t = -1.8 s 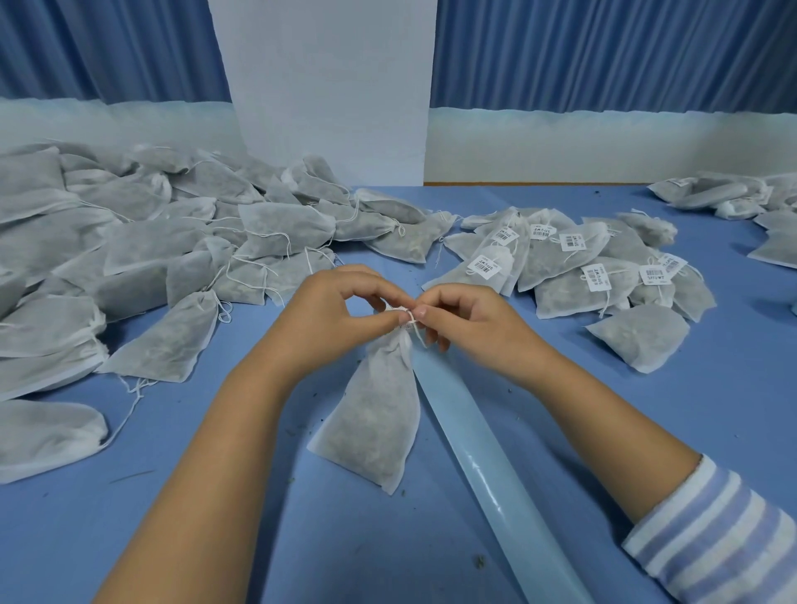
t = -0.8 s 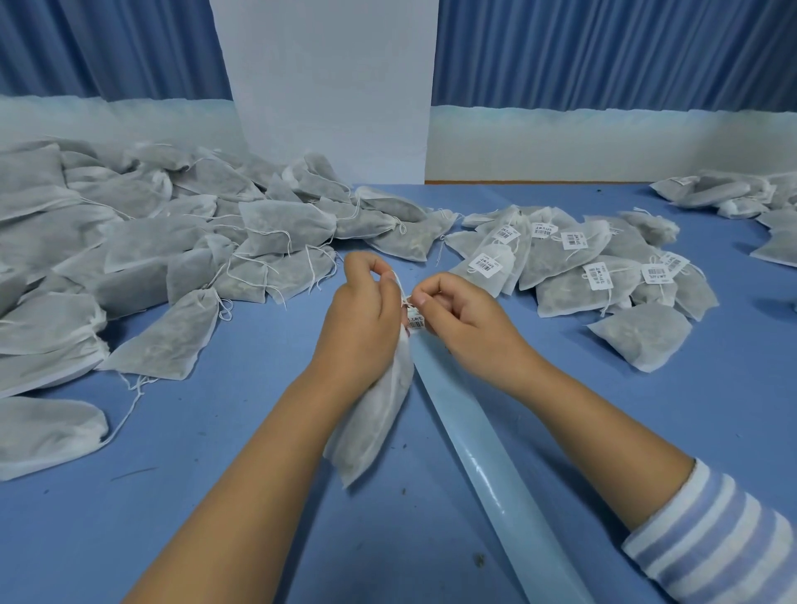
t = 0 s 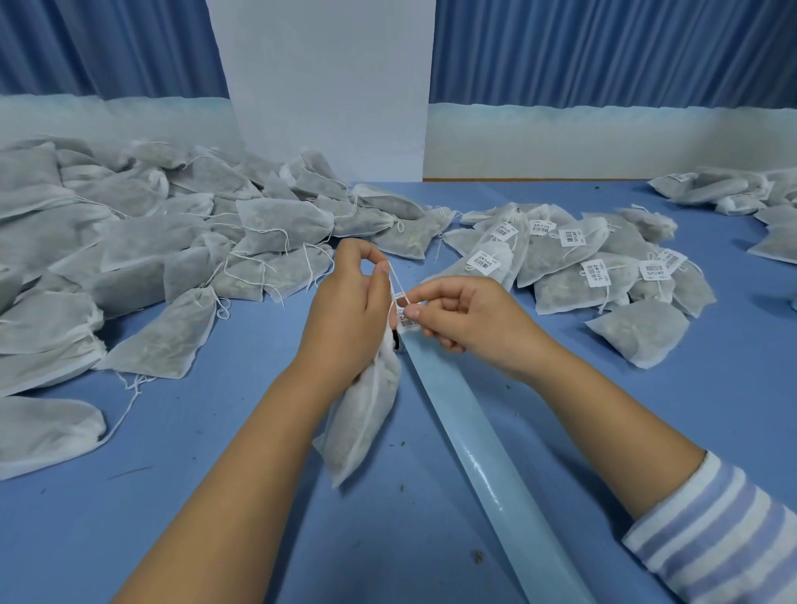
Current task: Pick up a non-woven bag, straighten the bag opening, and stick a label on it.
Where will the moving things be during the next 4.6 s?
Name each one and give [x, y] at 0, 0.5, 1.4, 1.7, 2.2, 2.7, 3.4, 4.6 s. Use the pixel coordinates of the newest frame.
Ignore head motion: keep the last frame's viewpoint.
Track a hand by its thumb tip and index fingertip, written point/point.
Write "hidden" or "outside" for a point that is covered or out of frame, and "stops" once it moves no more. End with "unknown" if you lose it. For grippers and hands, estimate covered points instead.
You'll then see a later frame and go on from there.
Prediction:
white non-woven drawstring bag: [361, 411] [350, 413] [352, 414] [375, 411] [380, 352] [383, 339] [382, 326] [389, 340]
white barcode label: [408, 318] [408, 318] [408, 318] [408, 318] [408, 318] [408, 318] [408, 318] [425, 307]
left hand: [379, 265]/[382, 267] [386, 270]/[389, 273] [396, 267]/[394, 271] [396, 295]/[413, 316] [385, 289]/[382, 288] [378, 259]/[374, 280] [384, 310]/[381, 284] [393, 317]/[408, 314]
right hand: [403, 312]/[398, 306] [430, 279]/[425, 282] [397, 295]/[387, 298] [426, 272]/[411, 278] [426, 271]/[413, 261] [405, 311]/[386, 290] [440, 290]/[437, 263] [427, 322]/[415, 300]

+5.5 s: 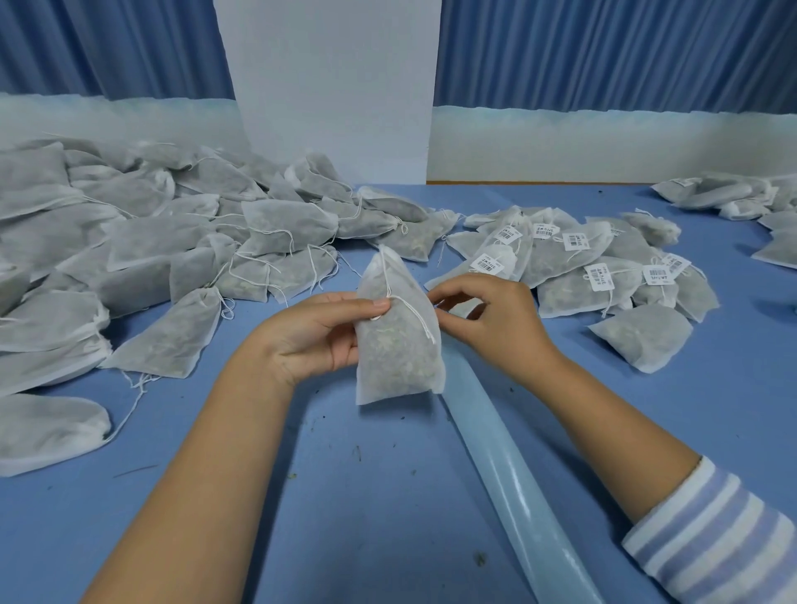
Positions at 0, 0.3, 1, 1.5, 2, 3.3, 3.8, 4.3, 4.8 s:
white non-woven drawstring bag: [398, 336] [393, 334] [392, 337] [393, 338] [390, 338] [392, 368] [374, 339] [385, 359] [387, 361]
white barcode label: [432, 308] [433, 308] [427, 307] hidden hidden hidden [437, 259] [415, 320] [404, 321]
left hand: [390, 311]/[409, 310] [385, 313]/[399, 307] [387, 326]/[395, 317] [387, 324]/[405, 321] [382, 317]/[406, 316] [413, 348]/[411, 328] [390, 323]/[384, 323] [409, 341]/[406, 331] [410, 299]/[400, 333]
right hand: [428, 311]/[424, 301] [436, 304]/[431, 288] [430, 310]/[419, 295] [424, 324]/[412, 299] [427, 321]/[419, 312] [414, 309]/[414, 250] [447, 268]/[448, 261] [417, 303]/[419, 307] [404, 325]/[410, 270]

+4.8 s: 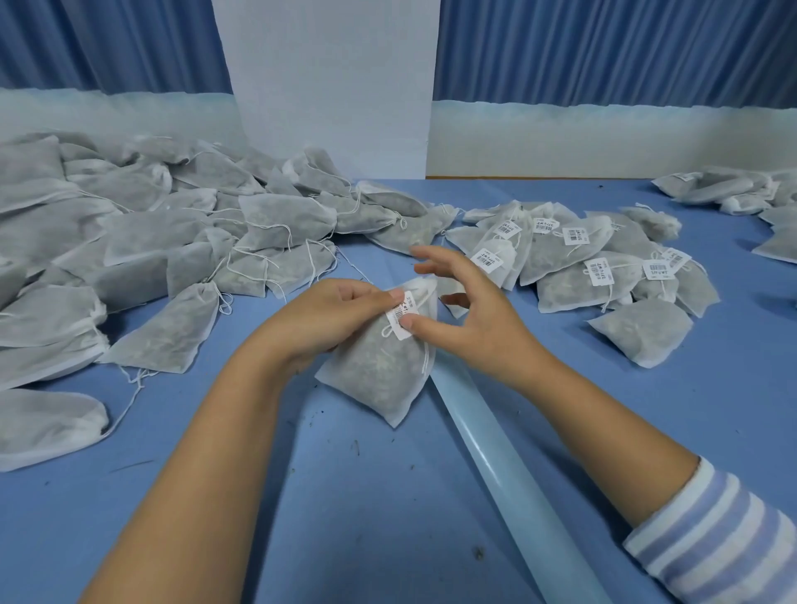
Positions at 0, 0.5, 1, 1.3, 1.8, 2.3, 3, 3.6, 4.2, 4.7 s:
white non-woven drawstring bag: [385, 355] [405, 333] [404, 292] [469, 261] [461, 259] [469, 237] stops
white non-woven drawstring bag: [299, 263] [299, 263] [299, 263] [299, 263] [299, 263] [299, 263] [299, 263] [299, 263] [292, 278] hidden
white barcode label: [402, 315] [408, 284] [381, 253] [472, 231] [462, 238] [471, 230] stops
left hand: [409, 293]/[398, 327] [403, 269]/[412, 293] [352, 234]/[362, 290] [326, 243]/[363, 277] [332, 275]/[357, 291] [325, 299]/[345, 290] [380, 314]/[391, 304] [362, 313]/[406, 288] [366, 291]/[372, 277] [370, 262]/[384, 266]
right hand: [402, 320]/[409, 264] [413, 296]/[414, 255] [403, 308]/[410, 240] [473, 266]/[470, 258] [454, 282]/[457, 260] [466, 270]/[456, 261] [433, 297]/[409, 297] [402, 301]/[381, 279] [381, 242]/[362, 243] [395, 253]/[400, 215]

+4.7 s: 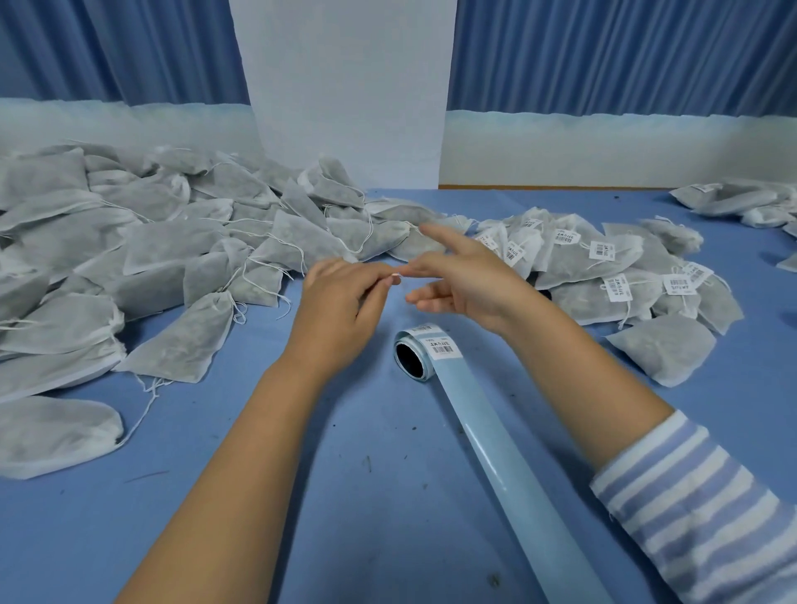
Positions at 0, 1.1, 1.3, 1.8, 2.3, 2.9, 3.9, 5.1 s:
white non-woven drawstring bag: hidden [384, 363] [368, 381] [381, 372] [390, 373] [391, 377] [391, 374] [392, 381]
left hand: [384, 275]/[398, 279] [425, 289]/[439, 276] [421, 306]/[429, 308] [413, 292]/[428, 313] [416, 296]/[425, 311] [409, 300]/[410, 314] [412, 289]/[432, 309] [427, 311]/[425, 324]
right hand: [409, 266]/[415, 228] [425, 310]/[422, 309] [432, 304]/[424, 302] [436, 293]/[437, 291] [422, 306]/[420, 311] [425, 304]/[416, 294] [432, 305]/[423, 300] [442, 286]/[436, 287]

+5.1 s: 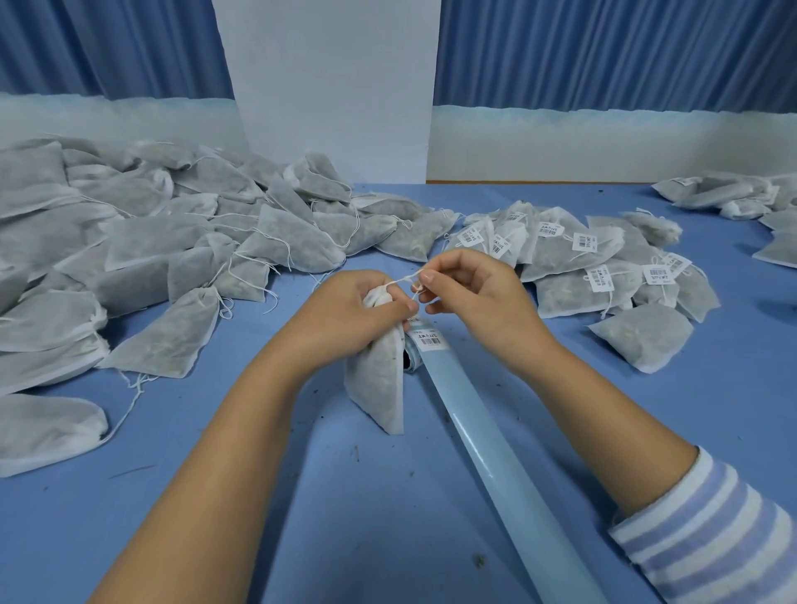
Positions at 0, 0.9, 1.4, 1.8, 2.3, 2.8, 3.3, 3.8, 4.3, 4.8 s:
white non-woven drawstring bag: [379, 371] [357, 384] [362, 390] [362, 373] [382, 323] [385, 301] [400, 291] [377, 306] [378, 324] [385, 324]
white barcode label: [430, 340] [430, 340] [430, 340] [430, 340] [430, 340] [430, 340] [430, 340] [430, 340] [430, 340] [430, 320]
left hand: [412, 302]/[410, 315] [424, 305]/[413, 317] [439, 317]/[432, 328] [402, 275]/[417, 290] [360, 246]/[361, 267] [359, 228]/[364, 246] [379, 253]/[389, 276] [372, 272]/[371, 287] [384, 296]/[384, 300] [392, 300]/[402, 300]
right hand: [427, 277]/[421, 278] [454, 253]/[455, 259] [444, 256]/[445, 264] [457, 245]/[456, 249] [396, 292]/[394, 292] [394, 291]/[392, 294] [413, 278]/[414, 281] [437, 301]/[427, 285] [424, 323]/[418, 299] [424, 298]/[425, 288]

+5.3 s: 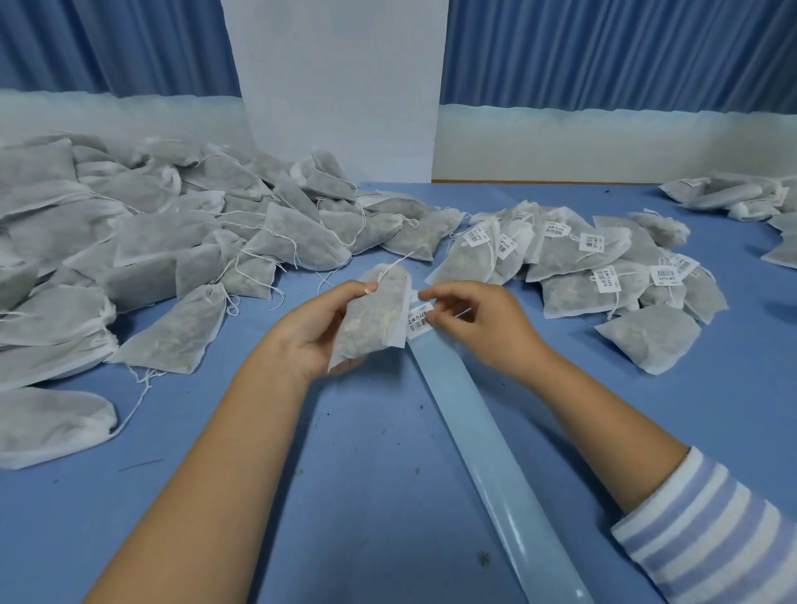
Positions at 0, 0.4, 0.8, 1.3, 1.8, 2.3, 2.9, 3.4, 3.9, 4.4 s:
white non-woven drawstring bag: [375, 316] [376, 316] [373, 316] [388, 325] [395, 321] [387, 317] [385, 325] [398, 333] [404, 328] [409, 323]
white barcode label: [421, 319] [418, 318] [444, 268] [440, 269] [436, 270] [432, 271] [446, 257] [417, 302] [419, 296] [421, 286]
left hand: [382, 297]/[387, 300] [383, 296]/[389, 299] [374, 296]/[381, 296] [400, 303]/[402, 302] [409, 302]/[405, 298] [395, 300]/[386, 309] [396, 305]/[378, 317] [414, 315]/[397, 318] [410, 281]/[392, 312] [408, 280]/[413, 293]
right hand: [428, 315]/[418, 297] [429, 312]/[422, 307] [456, 272]/[459, 269] [418, 301]/[429, 249] [417, 298]/[437, 240] [442, 272]/[441, 264] [457, 257]/[461, 256] [421, 296]/[418, 294] [421, 293]/[424, 283] [427, 281]/[407, 284]

